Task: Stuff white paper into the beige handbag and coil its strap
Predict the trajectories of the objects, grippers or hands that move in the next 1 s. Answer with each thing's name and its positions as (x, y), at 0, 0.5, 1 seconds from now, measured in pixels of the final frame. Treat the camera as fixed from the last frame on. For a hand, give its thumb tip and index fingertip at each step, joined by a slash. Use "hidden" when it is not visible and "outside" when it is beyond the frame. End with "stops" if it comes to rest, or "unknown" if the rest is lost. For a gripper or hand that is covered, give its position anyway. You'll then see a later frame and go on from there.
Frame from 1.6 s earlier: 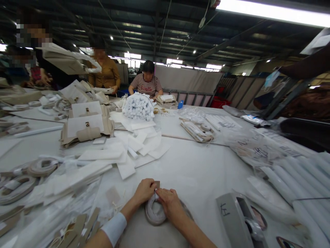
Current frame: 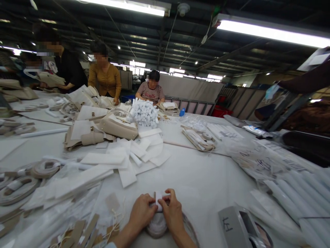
left hand: (155, 205)/(157, 205) (152, 192)/(153, 198) (156, 191)/(155, 193)
right hand: (163, 198)/(163, 194) (163, 208)/(155, 200) (163, 207)/(155, 202)

